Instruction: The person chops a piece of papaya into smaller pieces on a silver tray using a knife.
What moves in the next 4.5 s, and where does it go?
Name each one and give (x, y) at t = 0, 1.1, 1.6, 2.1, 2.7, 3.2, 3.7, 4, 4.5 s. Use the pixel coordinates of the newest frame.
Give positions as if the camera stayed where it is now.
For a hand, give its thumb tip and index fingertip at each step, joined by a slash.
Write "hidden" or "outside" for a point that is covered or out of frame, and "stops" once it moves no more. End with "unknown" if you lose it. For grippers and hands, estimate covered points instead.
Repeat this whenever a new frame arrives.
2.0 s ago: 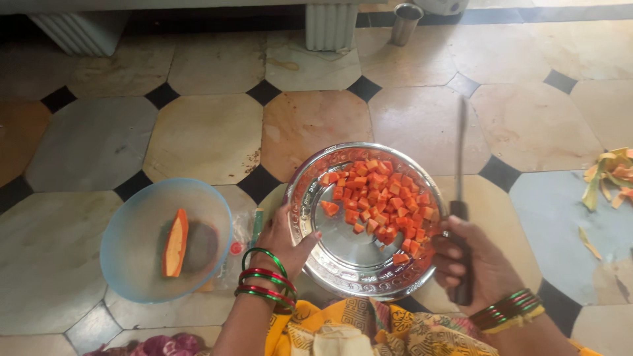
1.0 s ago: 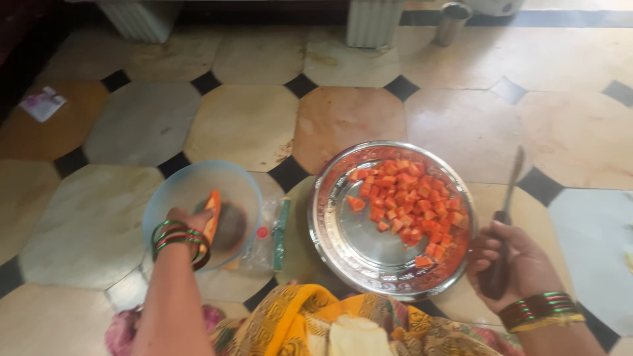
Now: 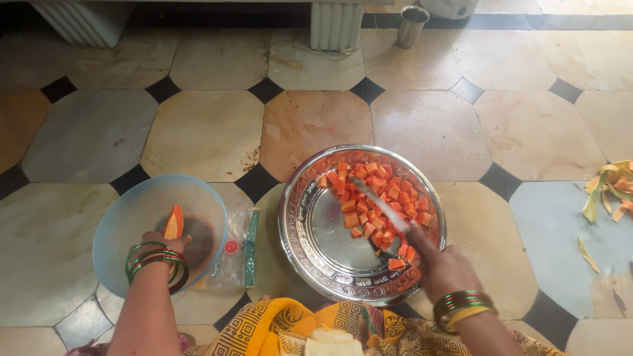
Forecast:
black-handled knife: (398, 222) (491, 230) (472, 225) (467, 228) (425, 222) (413, 234) (397, 237) (387, 236) (372, 243)
long peeled papaya slice: (174, 229) (176, 231) (175, 233) (184, 205) (327, 217) (340, 247) (333, 236) stops
left hand: (191, 239)/(158, 243) (174, 250)/(150, 234) (178, 248)/(153, 242) (187, 221)/(187, 219) (354, 240)/(347, 222) (348, 259)/(350, 245) (346, 266)/(329, 239) (362, 276)/(329, 248) (354, 278)/(329, 248)
right hand: (421, 261)/(411, 223) (517, 263)/(507, 235) (496, 254)/(488, 223) (488, 257)/(481, 227) (451, 262)/(451, 230) (441, 266)/(436, 232) (427, 268)/(425, 241) (413, 265)/(414, 244) (398, 272)/(400, 252)

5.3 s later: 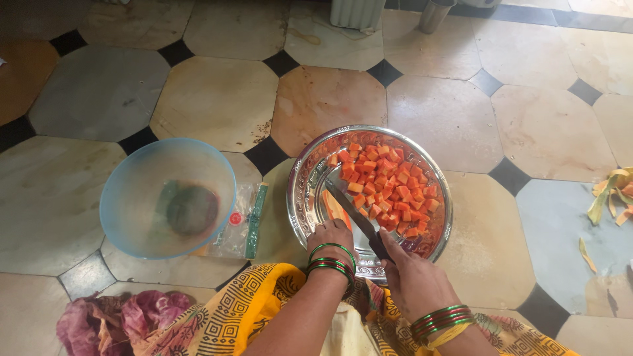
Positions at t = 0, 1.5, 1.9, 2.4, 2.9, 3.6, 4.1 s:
left hand: (352, 251)/(334, 227) (346, 246)/(333, 227) (348, 252)/(343, 243) (346, 248)/(342, 241) (344, 248)/(343, 241) (343, 242)/(338, 232) (341, 239)/(335, 230)

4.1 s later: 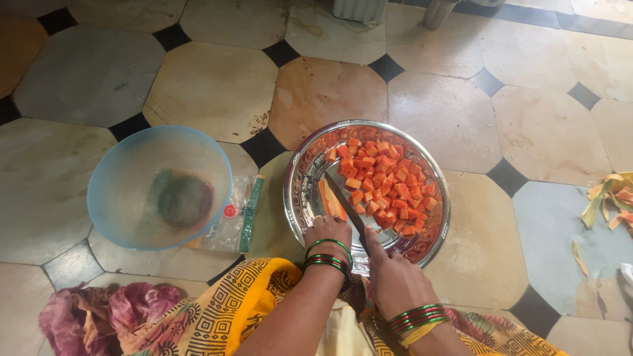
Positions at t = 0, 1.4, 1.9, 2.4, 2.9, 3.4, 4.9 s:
black-handled knife: (354, 218) (360, 229) (362, 229) (370, 249) (371, 249) (377, 256) (395, 251)
left hand: (338, 234)/(333, 225) (347, 235)/(331, 226) (347, 235)/(335, 225) (342, 236)/(335, 226) (336, 226)/(331, 220) (332, 220)/(330, 213) (343, 220)/(332, 202)
right hand: (376, 266)/(372, 226) (389, 280)/(380, 237) (391, 282)/(383, 238) (401, 302)/(391, 255) (404, 312)/(395, 259) (408, 313)/(399, 262) (445, 294)/(421, 256)

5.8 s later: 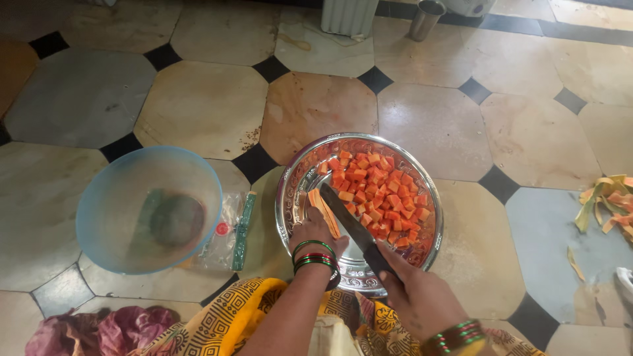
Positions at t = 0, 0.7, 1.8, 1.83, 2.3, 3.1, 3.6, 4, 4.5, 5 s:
black-handled knife: (362, 237) (350, 232) (363, 255) (363, 256) (368, 271) (360, 275) (352, 292) (366, 282) (362, 284) (372, 285)
long peeled papaya slice: (323, 214) (321, 214) (324, 212) (324, 212) (325, 212) (318, 214) (319, 215) (320, 216) (308, 211) (324, 220)
left hand: (346, 241)/(313, 223) (347, 255)/(309, 218) (331, 258)/(323, 245) (331, 258)/(322, 244) (330, 251)/(313, 208) (330, 234)/(304, 201) (329, 235)/(301, 202) (319, 224)/(303, 198) (322, 234)/(306, 196) (320, 224)/(297, 189)
right hand: (380, 276)/(380, 239) (372, 268)/(369, 234) (393, 294)/(384, 261) (392, 292)/(384, 260) (402, 306)/(393, 275) (401, 336)/(386, 282) (395, 342)/(376, 294) (409, 338)/(391, 290) (404, 342)/(387, 298) (422, 329)/(398, 285)

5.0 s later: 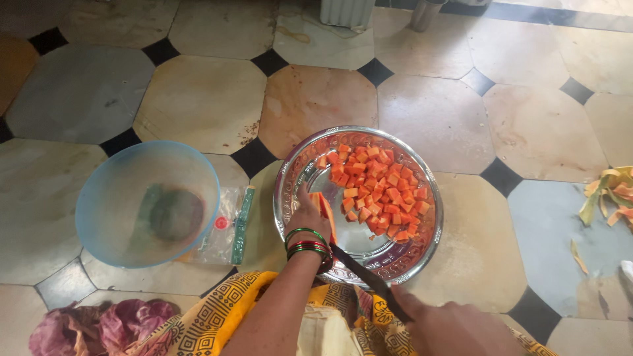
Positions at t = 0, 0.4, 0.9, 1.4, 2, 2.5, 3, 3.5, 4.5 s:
black-handled knife: (372, 279) (386, 274) (361, 234) (360, 234) (354, 235) (357, 248) (346, 243) (367, 238) (359, 242)
long peeled papaya slice: (324, 215) (327, 219) (331, 221) (333, 223) (339, 230) (337, 236) (329, 222) (326, 216) (321, 210)
left hand: (320, 218)/(297, 184) (322, 215)/(306, 187) (331, 218)/(315, 195) (332, 217)/(315, 196) (333, 224)/(318, 204) (330, 229)/(315, 195) (330, 227)/(308, 204) (328, 228)/(316, 215) (331, 232)/(311, 209)
right hand: (422, 323)/(399, 279) (428, 313)/(418, 273) (389, 288)/(386, 240) (389, 291)/(389, 244) (375, 286)/(374, 241) (380, 292)/(380, 253) (371, 298)/(367, 251) (390, 259)/(385, 235) (379, 284)/(386, 264)

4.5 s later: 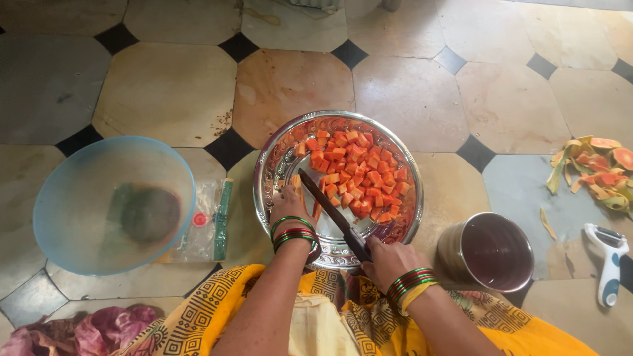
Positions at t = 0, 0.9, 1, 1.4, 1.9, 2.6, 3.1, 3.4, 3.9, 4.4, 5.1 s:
black-handled knife: (342, 224) (336, 219) (336, 219) (336, 219) (336, 219) (336, 219) (351, 217) (360, 226) (355, 250) (355, 249) (360, 256)
long peeled papaya slice: (303, 196) (299, 192) (299, 192) (300, 190) (302, 188) (301, 191) (298, 195) (293, 193) stops
steel pot with dark interior: (487, 252) (496, 259) (519, 269) hidden hidden hidden hidden hidden hidden hidden hidden
left hand: (314, 217)/(292, 195) (317, 211)/(290, 194) (317, 211)/(291, 193) (313, 215)/(292, 192) (312, 215)/(294, 191) (318, 213)/(289, 188) (308, 219)/(308, 200) (308, 238)/(302, 206) (313, 240)/(298, 199) (309, 230)/(298, 194) (316, 235)/(296, 198)
right hand: (364, 264)/(370, 245) (516, 284)/(516, 289) (522, 282)/(524, 288) (552, 305)/(558, 305) (546, 306)/(555, 300) (447, 280)/(455, 255) (377, 257)/(378, 228) (385, 261)/(389, 228) (390, 298)/(384, 254) (389, 298)/(381, 254) (405, 309)/(381, 259)

